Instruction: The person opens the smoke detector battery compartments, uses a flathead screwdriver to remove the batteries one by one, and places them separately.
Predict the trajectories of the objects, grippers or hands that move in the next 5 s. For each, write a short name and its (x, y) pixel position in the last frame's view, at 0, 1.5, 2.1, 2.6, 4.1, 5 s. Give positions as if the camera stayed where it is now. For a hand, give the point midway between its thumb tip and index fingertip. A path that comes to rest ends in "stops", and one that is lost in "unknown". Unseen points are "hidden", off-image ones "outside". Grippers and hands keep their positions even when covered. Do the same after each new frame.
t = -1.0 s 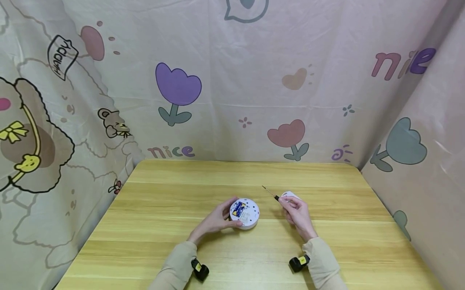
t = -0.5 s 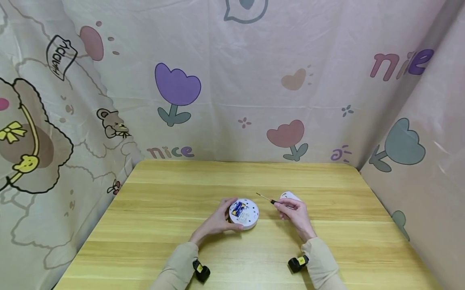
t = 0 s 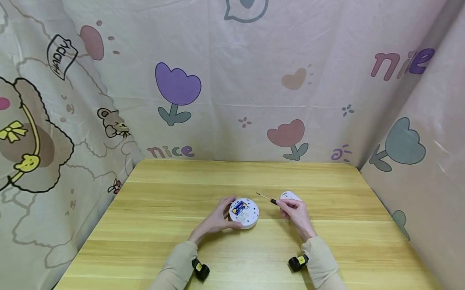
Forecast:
black and orange screwdriver: (278, 204) (275, 204) (275, 203) (275, 202) (269, 200) (263, 199)
right hand: (272, 204) (270, 206) (269, 206) (270, 205) (263, 204) (258, 203)

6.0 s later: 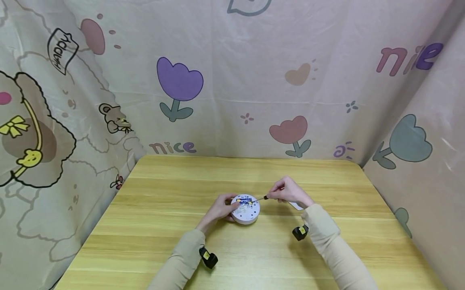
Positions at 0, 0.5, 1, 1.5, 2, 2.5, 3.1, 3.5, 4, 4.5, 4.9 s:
black and orange screwdriver: (270, 196) (273, 198) (275, 199) (277, 199) stops
blue and gold battery: (245, 200) (245, 200) (245, 200) (245, 200) (245, 200) (245, 200) (246, 201) (248, 202) (250, 204) (251, 205) (252, 208)
right hand: (265, 199) (268, 200) (270, 201) (271, 201) stops

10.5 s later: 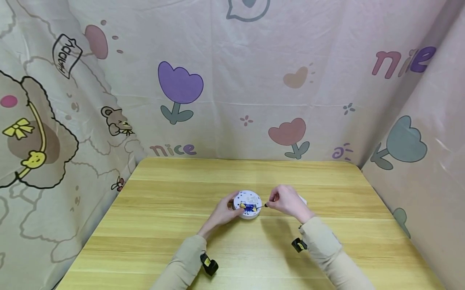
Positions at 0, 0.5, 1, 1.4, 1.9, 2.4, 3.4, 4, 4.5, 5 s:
black and orange screwdriver: (270, 204) (272, 203) (275, 204) (271, 203) (267, 203) (272, 203) (277, 204) (280, 205) stops
right hand: (266, 207) (267, 206) (270, 207) (267, 206) (264, 206) (268, 206) (272, 206) (275, 207) stops

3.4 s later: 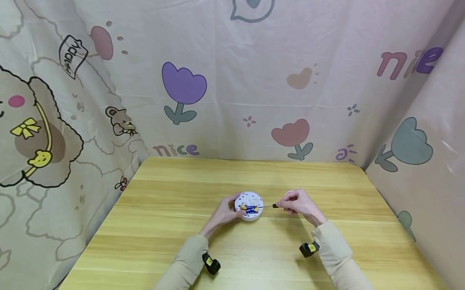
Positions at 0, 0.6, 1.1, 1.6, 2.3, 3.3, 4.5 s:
right hand: (275, 207) (278, 208) (280, 204) (279, 206) (278, 212) (274, 208) (252, 213)

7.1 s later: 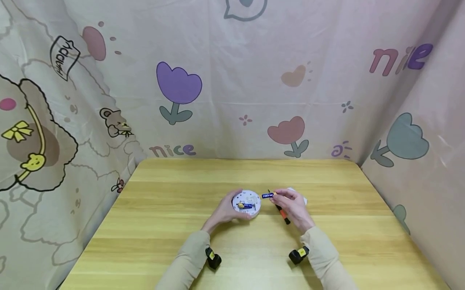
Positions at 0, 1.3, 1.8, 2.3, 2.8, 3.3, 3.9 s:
blue and gold battery: (269, 196) (298, 189) (304, 189) stops
right hand: (270, 196) (300, 193) (306, 192) (308, 194) stops

